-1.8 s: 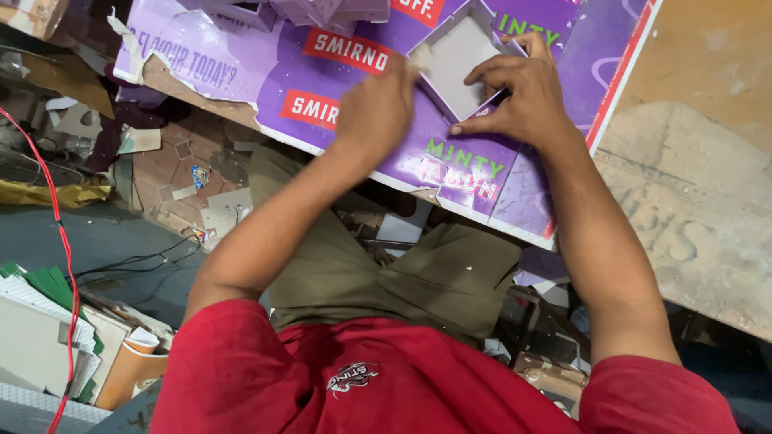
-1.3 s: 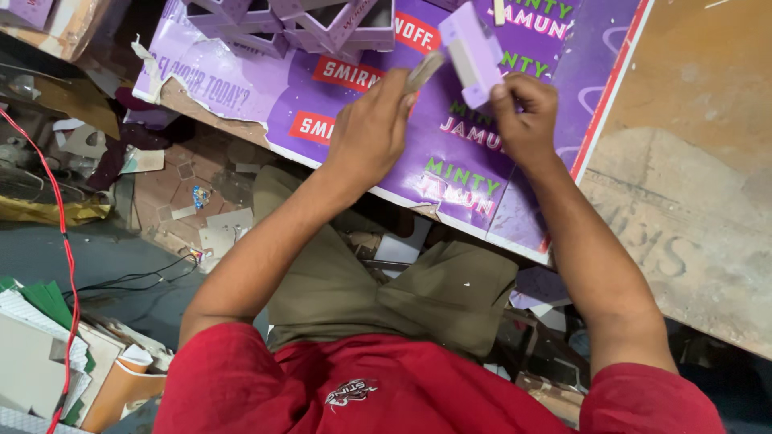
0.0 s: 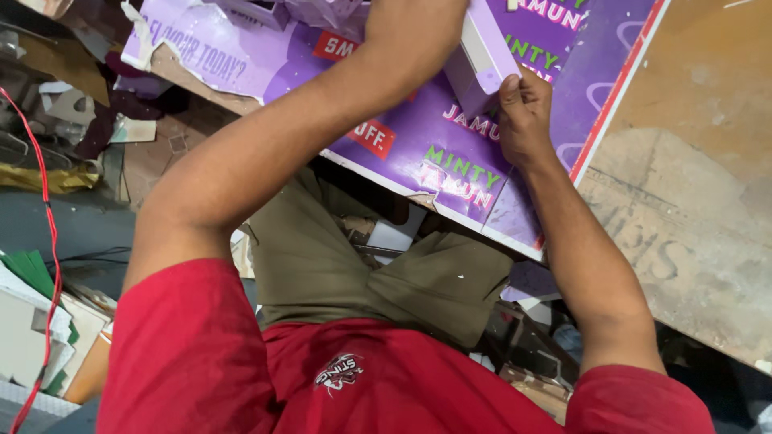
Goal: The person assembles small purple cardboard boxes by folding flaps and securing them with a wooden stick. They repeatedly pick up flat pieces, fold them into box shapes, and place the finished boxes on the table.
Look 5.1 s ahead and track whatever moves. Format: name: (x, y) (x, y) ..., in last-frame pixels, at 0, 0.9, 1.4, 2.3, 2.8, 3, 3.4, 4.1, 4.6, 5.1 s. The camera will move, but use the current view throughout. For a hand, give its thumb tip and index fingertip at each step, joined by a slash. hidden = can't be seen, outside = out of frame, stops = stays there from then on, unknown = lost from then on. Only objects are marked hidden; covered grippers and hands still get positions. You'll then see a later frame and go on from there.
small purple cardboard box: (480, 58) (483, 65) (474, 82) hidden hidden hidden hidden hidden hidden hidden
flat wooden stick: hidden (471, 5) (455, 98) hidden hidden hidden (564, 14) (537, 18) (544, 50) (552, 42)
left hand: (458, 10)/(456, 7) (464, 14)/outside (447, 121)/(455, 88) unknown
right hand: (510, 77)/(484, 59) (515, 84)/(486, 81) (474, 134)/(474, 107) (598, 67)/(650, 48) (600, 68)/(649, 52) (599, 67)/(643, 52) (597, 59)/(626, 47) (577, 62)/(578, 53) (575, 53)/(570, 48) (573, 57)/(567, 54)

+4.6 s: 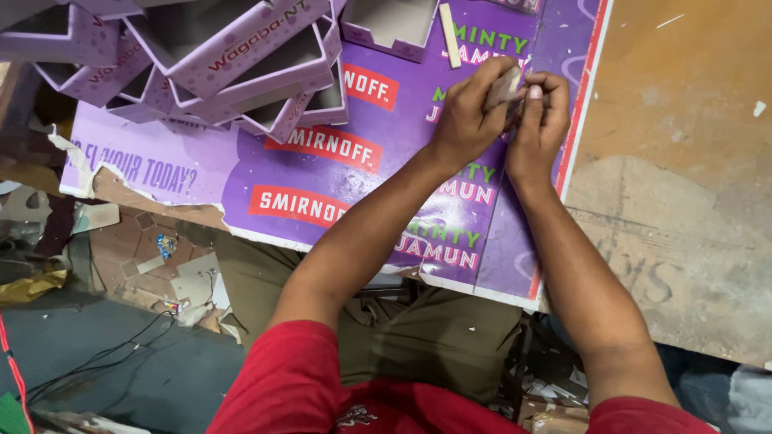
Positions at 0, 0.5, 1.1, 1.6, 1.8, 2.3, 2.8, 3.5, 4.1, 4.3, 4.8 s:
small purple cardboard box: hidden (690, 137) (690, 137) (551, 103) (566, 102) (540, 101) (543, 96) (494, 167) (483, 158) (481, 166) (489, 164)
flat wooden stick: (502, 90) (509, 76) (510, 77) (460, 41) (482, 52) (511, 75) (489, 55) (436, 142) (467, 172) (428, 133) (433, 123)
left hand: (501, 86)/(510, 61) (507, 84)/(511, 73) (499, 87)/(504, 74) (474, 35)/(465, 57) (490, 58)/(476, 62) (507, 87)/(490, 79) (505, 81)/(469, 86) (413, 160)/(420, 134) (439, 185)/(449, 161) (409, 154)/(416, 122) (416, 151)/(422, 118)
right hand: (535, 85)/(529, 79) (534, 89)/(527, 85) (599, 102)/(670, 69) (515, 136)/(535, 106) (534, 126)/(570, 91) (582, 98)/(594, 73) (533, 108)/(569, 71) (485, 170)/(500, 141) (477, 166)/(490, 136) stops

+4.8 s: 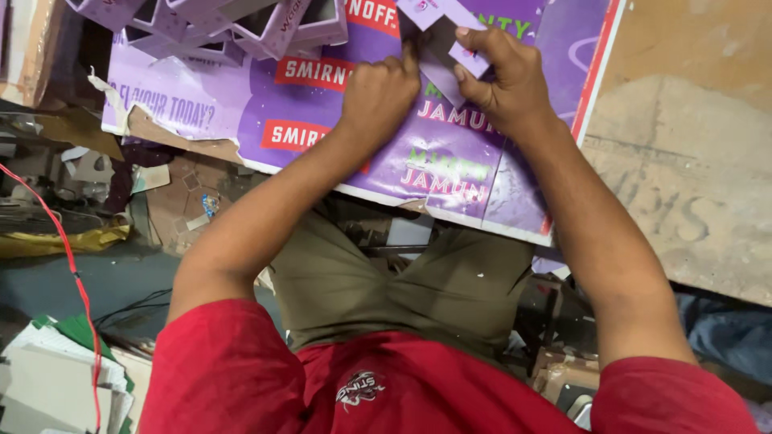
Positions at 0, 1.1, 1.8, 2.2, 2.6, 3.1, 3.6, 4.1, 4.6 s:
small purple cardboard box: (444, 42) (408, 89) (399, 80) (398, 81) (396, 85) (391, 87) stops
flat wooden stick: (419, 46) (369, 66) (415, 140) (402, 136) (309, 87) (329, 84) (333, 91) (395, 137) (398, 139)
left hand: (403, 78)/(407, 41) (351, 96)/(357, 50) (393, 175)/(410, 134) (394, 140)/(398, 104) (313, 88)/(307, 52) (323, 100)/(325, 67) (328, 102)/(325, 68) (386, 157)/(389, 120) (390, 156)/(392, 122)
right hand: (456, 76)/(468, 42) (425, 163)/(435, 118) (416, 148)/(426, 125) (417, 154)/(428, 123) (415, 160)/(423, 129) stops

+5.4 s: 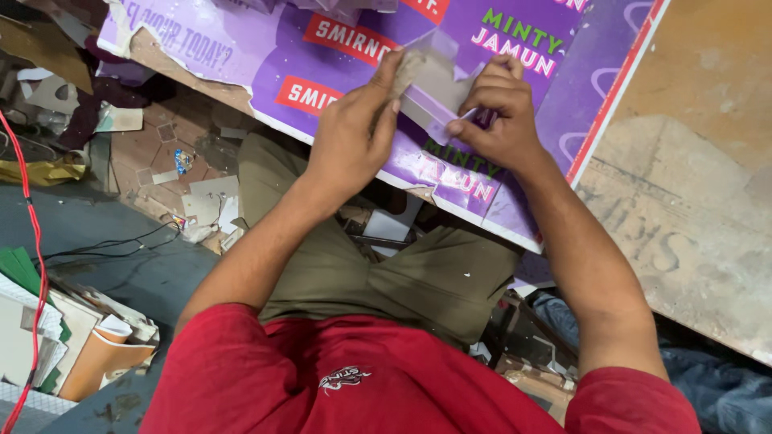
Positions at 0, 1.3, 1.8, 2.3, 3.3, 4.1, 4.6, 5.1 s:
small purple cardboard box: (437, 87) (426, 97) (448, 64) (465, 76) (464, 80) hidden hidden hidden
flat wooden stick: (404, 75) (417, 36) (382, 17) (407, 60) (384, 48) (403, 96) stops
left hand: (394, 104)/(394, 45) (388, 66)/(411, 2) (361, 50)/outside (374, 87)/(395, 47) (380, 88)/(383, 42) (386, 28)/outside unknown
right hand: (447, 122)/(466, 117) (467, 108)/(439, 106) (468, 106)/(465, 85) (467, 105)/(482, 71) (512, 91)/(490, 85) (591, 52)/(589, 43) (571, 65)/(585, 42) (573, 65)/(589, 43)

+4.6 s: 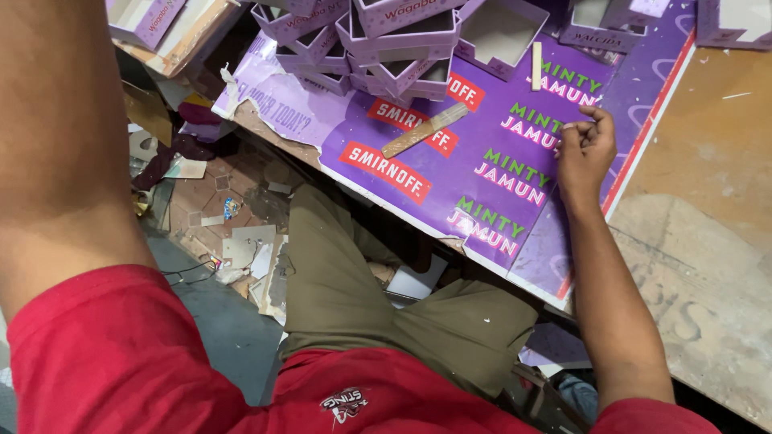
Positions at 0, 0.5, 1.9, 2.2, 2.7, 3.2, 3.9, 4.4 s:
flat wooden stick: (425, 130) (425, 130) (566, 89) (580, 97) (579, 91) (586, 104) (574, 105) (535, 108)
right hand: (569, 128)/(580, 111) (571, 128)/(583, 111) (562, 130)/(568, 117) (567, 120)/(567, 118) (562, 117)/(572, 111) (579, 119)/(579, 118) (580, 117)/(576, 122) (554, 119)/(566, 113)

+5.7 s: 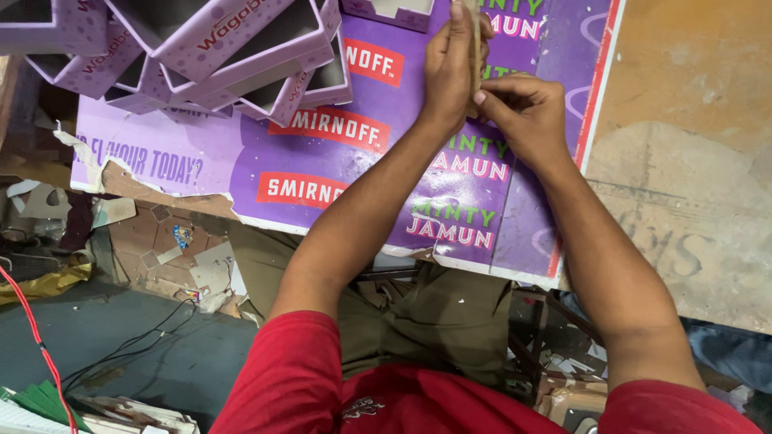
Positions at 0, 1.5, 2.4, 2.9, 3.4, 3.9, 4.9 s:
flat wooden stick: (474, 51) (493, 35) (494, 55) (476, 44) (499, 39) (458, 71) (489, 42)
left hand: (456, 8)/(488, 38) (490, 28)/(489, 61) (477, 24)/(490, 72) (452, 9)/(472, 55) (524, 37)/(510, 8) (458, 11)/(467, 45) (520, 49)/(516, 41)
right hand: (479, 95)/(476, 87) (482, 95)/(479, 88) (488, 100)/(477, 102) (482, 92)/(476, 83) (485, 98)/(484, 82) (534, 50)/(525, 58) (539, 45)/(543, 47)

